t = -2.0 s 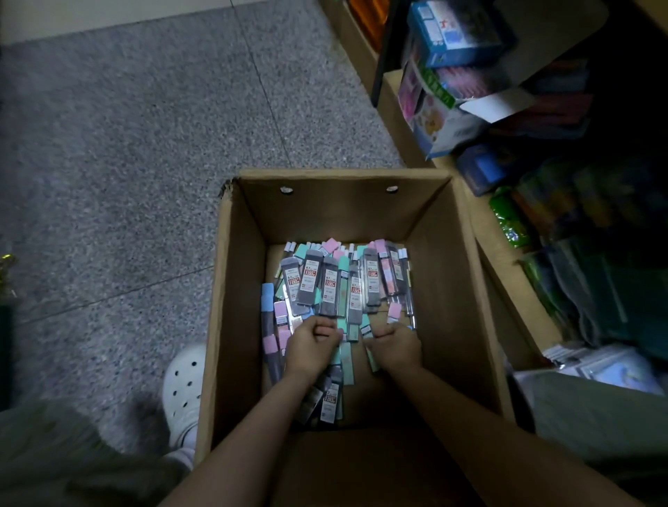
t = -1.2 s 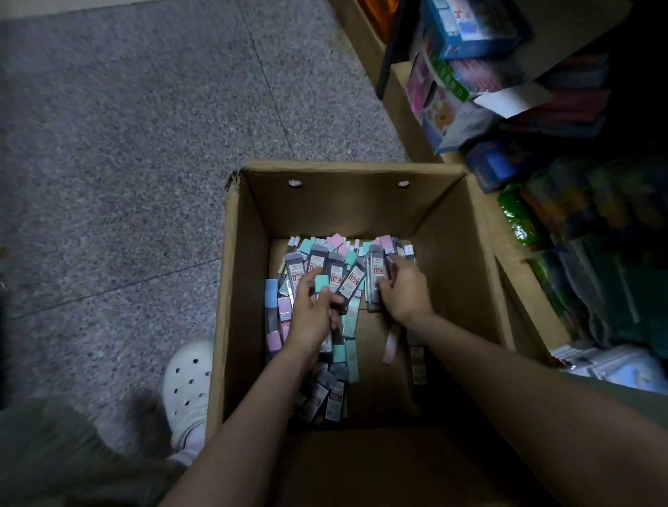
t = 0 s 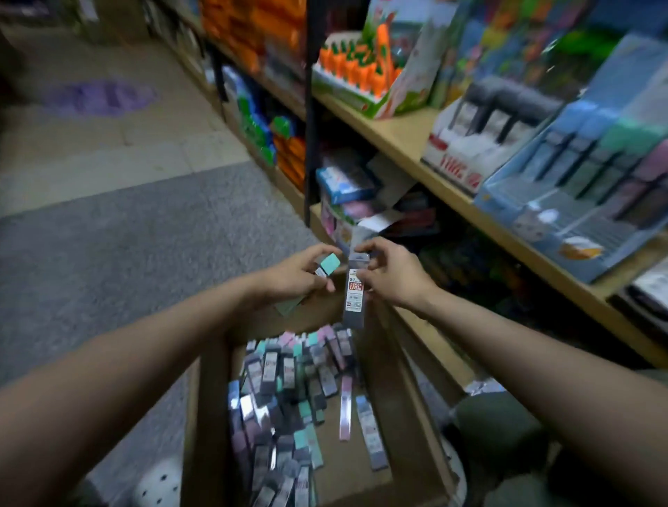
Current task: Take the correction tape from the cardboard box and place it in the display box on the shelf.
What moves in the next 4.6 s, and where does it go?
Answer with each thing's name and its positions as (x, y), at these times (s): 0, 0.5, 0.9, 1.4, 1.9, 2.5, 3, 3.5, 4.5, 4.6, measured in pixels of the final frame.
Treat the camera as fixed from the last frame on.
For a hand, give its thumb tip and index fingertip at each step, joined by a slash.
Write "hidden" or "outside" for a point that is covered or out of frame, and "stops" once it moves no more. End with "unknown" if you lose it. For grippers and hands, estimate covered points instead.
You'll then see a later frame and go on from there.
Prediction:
slim green-capped case: (311, 282) (401, 191) (390, 161) (387, 158) (403, 167) (493, 165) (610, 158) (617, 162) (609, 174) (609, 174)
grey case with white label: (355, 291) (529, 137) (499, 63) (462, 113) (460, 119) stops
left hand: (331, 283)/(343, 253) (415, 169)/(423, 161) (398, 137)/(404, 131) (393, 147)/(402, 129) (411, 158)/(414, 146) (488, 178)/(490, 164) (496, 240)/(519, 196) (484, 229)/(514, 198) (470, 240)/(510, 198) (467, 237)/(496, 201)
right hand: (359, 273)/(357, 254) (541, 106)/(572, 71) (511, 44)/(534, 10) (466, 102)/(477, 79) (481, 82)/(482, 61) (504, 146)/(522, 122) (621, 141)/(645, 120) (631, 140)/(659, 122) (647, 133)/(667, 108) (617, 149)/(621, 132)

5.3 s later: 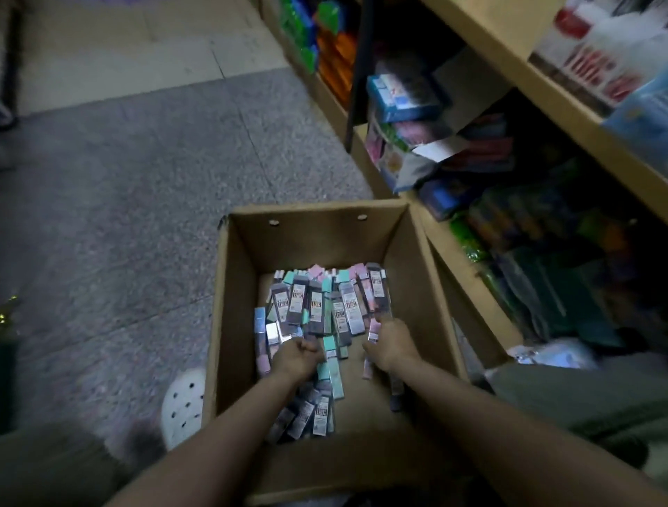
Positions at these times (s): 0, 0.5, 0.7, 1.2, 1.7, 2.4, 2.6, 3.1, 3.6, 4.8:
slim pink-capped case: (372, 345) (372, 345) (369, 343) (307, 320) (317, 322) (395, 207) (426, 170) (507, 107) (491, 88) (494, 111)
grey case with white label: (352, 308) (352, 308) (352, 308) (351, 304) (355, 312) (463, 182) (564, 140) outside outside outside
left hand: (319, 357)/(317, 357) (323, 331)/(318, 311) (324, 328)/(322, 319) (307, 302)/(314, 307) (315, 306)/(321, 308) (401, 212)/(439, 171) (451, 163)/(482, 104) (540, 85)/outside (521, 61)/outside (526, 85)/(557, 8)
right hand: (369, 342)/(375, 328) (372, 335)/(380, 315) (364, 336)/(377, 325) (346, 317)/(354, 287) (351, 316)/(349, 279) (471, 160)/(486, 124) (600, 98)/(620, 57) outside outside outside

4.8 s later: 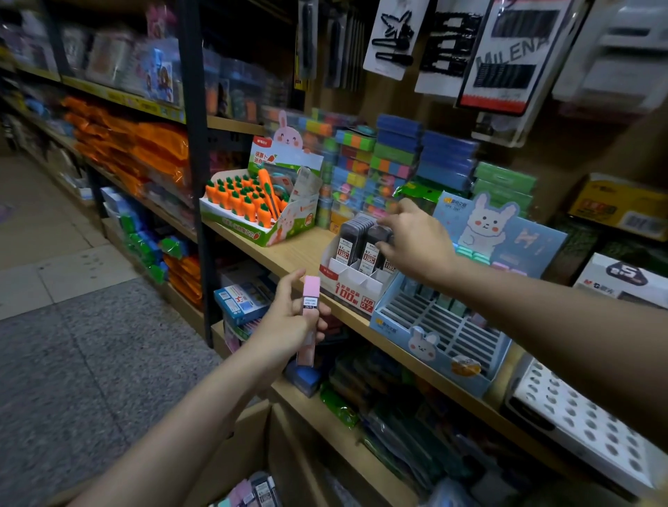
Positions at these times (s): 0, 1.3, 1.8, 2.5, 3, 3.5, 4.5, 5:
slim pink-capped case: (309, 319) (512, 298) (508, 302) hidden hidden hidden (499, 311) (499, 311)
slim blue-capped case: outside outside outside outside outside outside (215, 473) (302, 364)
grey case with white label: outside outside outside outside outside outside (272, 497) (386, 389)
left hand: (315, 313)/(313, 274) (411, 373)/(425, 316) (404, 373)/(423, 318) (386, 391)/(408, 343) outside outside (223, 458)/(230, 461) (313, 369)/(318, 314)
right hand: (380, 237)/(379, 222) (524, 270)/(526, 263) (526, 279)/(519, 264) (463, 306)/(464, 291) outside outside outside/(272, 451) (375, 368)/(363, 344)

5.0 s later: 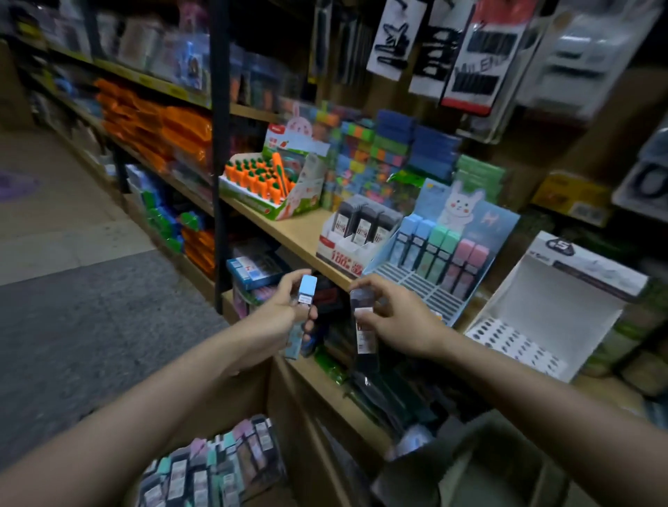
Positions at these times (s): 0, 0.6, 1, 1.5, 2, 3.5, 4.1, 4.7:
slim blue-capped case: (301, 316) (318, 273) (309, 273) (320, 272) (368, 266) (413, 245) hidden hidden
grey case with white label: (364, 328) (371, 206) (360, 224) (361, 229) stops
left hand: (309, 312)/(315, 270) (317, 264)/(326, 255) (308, 265)/(316, 258) (320, 269)/(323, 261) (364, 275)/(366, 266) (364, 315)/(387, 280) (194, 480)/(202, 483) outside
right hand: (355, 309)/(348, 290) (378, 188)/(382, 177) (364, 206)/(369, 194) (355, 204)/(361, 192) (372, 254)/(378, 237) (420, 249)/(429, 215) (253, 494)/(251, 491) outside

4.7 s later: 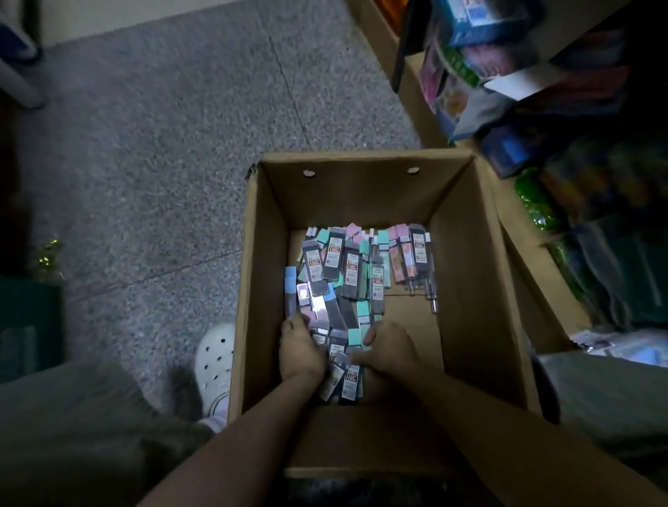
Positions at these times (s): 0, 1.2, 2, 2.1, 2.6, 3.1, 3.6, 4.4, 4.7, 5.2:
grey case with white label: (351, 381) (561, 209) outside outside hidden outside hidden hidden hidden hidden
grey case with white label: (332, 381) (468, 170) outside outside outside outside outside outside outside hidden
left hand: (322, 346)/(309, 322) (482, 140)/(492, 97) outside outside outside outside outside outside outside (514, 144)/(549, 105)
right hand: (348, 357)/(366, 351) (588, 149)/(610, 135) outside outside unknown

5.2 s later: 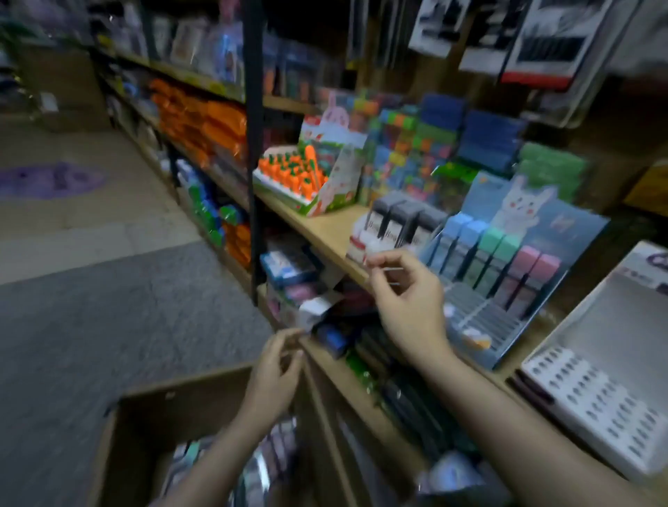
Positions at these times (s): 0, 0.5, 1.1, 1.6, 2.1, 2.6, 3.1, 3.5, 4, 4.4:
grey case with white label: hidden (251, 489) (255, 483) outside (199, 494) (219, 456) (287, 346) (343, 312) (381, 304) (377, 303)
slim green-capped case: hidden (251, 447) (251, 447) (251, 447) (250, 472) (274, 430) (341, 340) (442, 259) (490, 255) (482, 257)
left hand: (298, 350)/(305, 330) outside outside/(195, 485) (223, 490)/(231, 489) (204, 489)/(214, 486) (228, 450)/(219, 419) (301, 335)/(307, 301) (350, 311)/(350, 252) (384, 306)/(393, 284) (379, 305)/(385, 289)
right hand: (374, 267)/(366, 264) (262, 503)/(263, 483) (248, 504)/(261, 468) outside (237, 457)/(251, 436) (271, 419)/(266, 407) (339, 303)/(327, 310) (454, 227)/(465, 206) (500, 241)/(511, 225) (488, 242)/(498, 229)

